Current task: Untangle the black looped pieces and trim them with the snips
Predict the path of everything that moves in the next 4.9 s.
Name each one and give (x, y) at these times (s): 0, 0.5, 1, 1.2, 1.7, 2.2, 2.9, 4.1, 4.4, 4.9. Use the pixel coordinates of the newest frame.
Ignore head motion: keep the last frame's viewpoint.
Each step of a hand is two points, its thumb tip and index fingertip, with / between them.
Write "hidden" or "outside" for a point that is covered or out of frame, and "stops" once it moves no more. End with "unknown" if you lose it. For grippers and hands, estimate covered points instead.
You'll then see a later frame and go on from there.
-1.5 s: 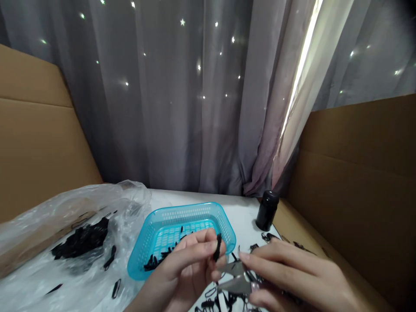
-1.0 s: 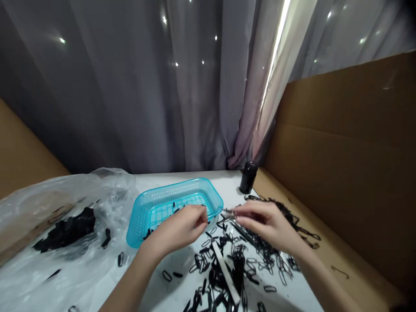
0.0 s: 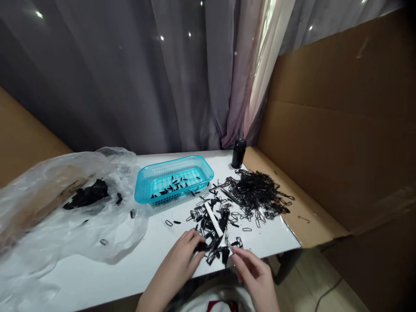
pink-handled thread snips: (235, 255) (246, 235) (252, 223) (251, 223) (254, 226) stops
tangled bunch of black looped pieces: (202, 247) (198, 242) (193, 242) (192, 240) (194, 241) (195, 242) (198, 243) (198, 241) stops
left hand: (201, 251)/(208, 246) (199, 239)/(200, 240) (191, 235)/(193, 236) (190, 235)/(191, 234) (192, 240)/(190, 242) (195, 246)/(195, 242) (195, 247)/(195, 250) (190, 241)/(193, 236) (192, 236)/(191, 236) (201, 243)/(203, 246)
right hand: (234, 255)/(230, 251) (240, 236)/(238, 228) (247, 222)/(247, 218) (245, 222)/(245, 216) (200, 239)/(192, 239) (200, 242)/(194, 242) (202, 241)/(197, 241) (216, 228)/(214, 231) (213, 226)/(213, 228) (205, 235)/(205, 228)

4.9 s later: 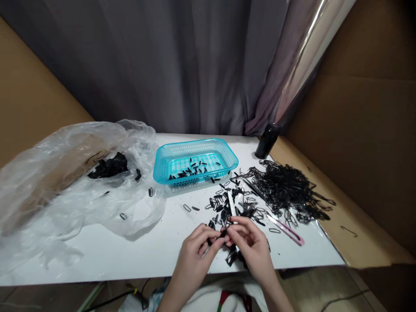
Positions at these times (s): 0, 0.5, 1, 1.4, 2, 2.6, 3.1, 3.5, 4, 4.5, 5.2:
left hand: (224, 238)/(225, 241) (222, 240)/(220, 250) (220, 248)/(220, 256) (221, 245)/(221, 251) (220, 245)/(219, 252) (217, 245)/(220, 249) (216, 238)/(214, 247) (219, 238)/(217, 249) (222, 243)/(221, 255) (218, 236)/(219, 247) (220, 242)/(224, 244)
right hand: (230, 231)/(229, 222) (228, 235)/(235, 234) (231, 231)/(241, 232) (227, 238)/(233, 236) (227, 240)/(235, 237) (227, 238)/(243, 240) (232, 239)/(246, 242) (230, 234)/(224, 228) (225, 234)/(224, 244) (226, 234)/(227, 244) (237, 228)/(234, 238)

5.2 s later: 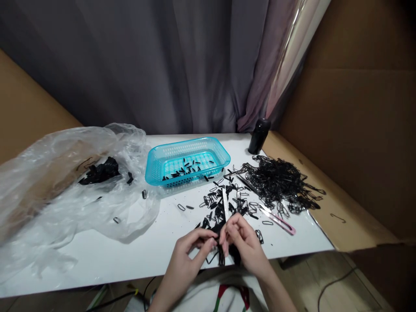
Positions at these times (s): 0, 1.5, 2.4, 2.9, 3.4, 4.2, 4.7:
tangled bunch of black looped pieces: (218, 236) (204, 237) (208, 235) (209, 236) (206, 239) (214, 234) (211, 234)
left hand: (213, 238)/(217, 240) (200, 222)/(198, 223) (207, 227)/(204, 229) (208, 229)/(205, 231) (205, 225)/(202, 227) (205, 240)/(201, 243) (205, 237)/(206, 236)
right hand: (227, 223)/(226, 233) (210, 249)/(210, 259) (213, 240)/(205, 236) (214, 241)/(208, 243) (213, 254)/(208, 259) (229, 221)/(229, 225) (216, 237)/(208, 230)

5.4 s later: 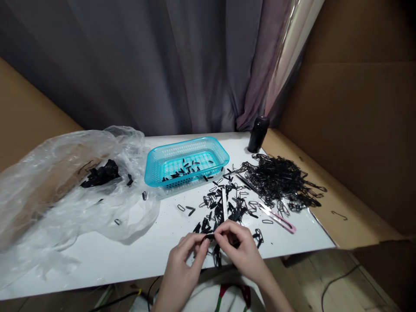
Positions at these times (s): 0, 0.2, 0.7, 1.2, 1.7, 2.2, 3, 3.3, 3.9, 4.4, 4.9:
tangled bunch of black looped pieces: (211, 237) (208, 238) (210, 238) (211, 237) (211, 239) (212, 237) (215, 243) (217, 242) (219, 242) stops
left hand: (207, 241)/(209, 244) (206, 241)/(208, 248) (205, 242)/(207, 253) (207, 239)/(209, 246) (207, 240)/(208, 250) (204, 237)/(208, 242) (209, 245)/(212, 248) (211, 236)/(210, 242) (213, 234)/(207, 253) (219, 231)/(208, 254) (216, 230)/(207, 251)
right hand: (217, 235)/(214, 240) (213, 239)/(209, 239) (214, 236)/(210, 240) (216, 238)/(210, 240) (217, 241)/(213, 243) (218, 239)/(215, 241) (217, 247)/(214, 240) (217, 240)/(219, 235) (222, 231)/(225, 241) (228, 224)/(229, 236) (228, 222)/(229, 231)

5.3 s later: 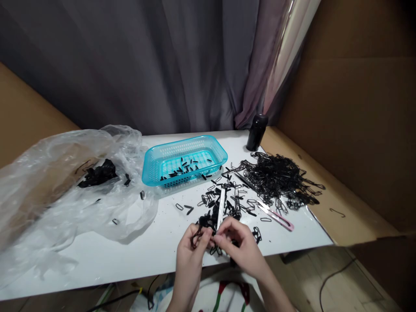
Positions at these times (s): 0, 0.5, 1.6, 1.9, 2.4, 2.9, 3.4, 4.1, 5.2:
tangled bunch of black looped pieces: (209, 232) (213, 235) (221, 235) (223, 236) (223, 239) (222, 235) (228, 232) (219, 226) (220, 193)
left hand: (212, 228)/(201, 243) (214, 233)/(202, 253) (218, 230)/(212, 229) (220, 234)/(218, 229) (222, 235)/(222, 238) (219, 237)/(224, 245) (231, 257)/(233, 265) (208, 230)/(203, 229) (220, 195)/(220, 187)
right hand: (214, 235)/(219, 238) (219, 232)/(222, 245) (230, 218)/(227, 232) (228, 220)/(229, 237) (225, 225)/(230, 242) (223, 227)/(226, 245) (237, 208)/(237, 223) (228, 222)/(227, 208) (221, 191)/(219, 185)

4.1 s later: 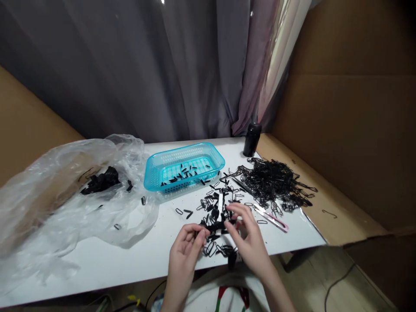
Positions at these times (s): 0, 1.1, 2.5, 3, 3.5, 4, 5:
tangled bunch of black looped pieces: (216, 227) (218, 197) (214, 193) (212, 196) (210, 198) (211, 199) (212, 203)
left hand: (206, 231)/(202, 231) (217, 199)/(218, 191) (209, 194)/(212, 199) (209, 200)/(208, 201) (207, 201)/(207, 203) (210, 202)/(210, 205) (210, 201)/(210, 205)
right hand: (225, 223)/(224, 210) (219, 195)/(217, 190) (217, 186)/(219, 185) (216, 190)/(216, 189) (214, 198)/(215, 199) (216, 193)/(216, 195) (215, 199)/(214, 198)

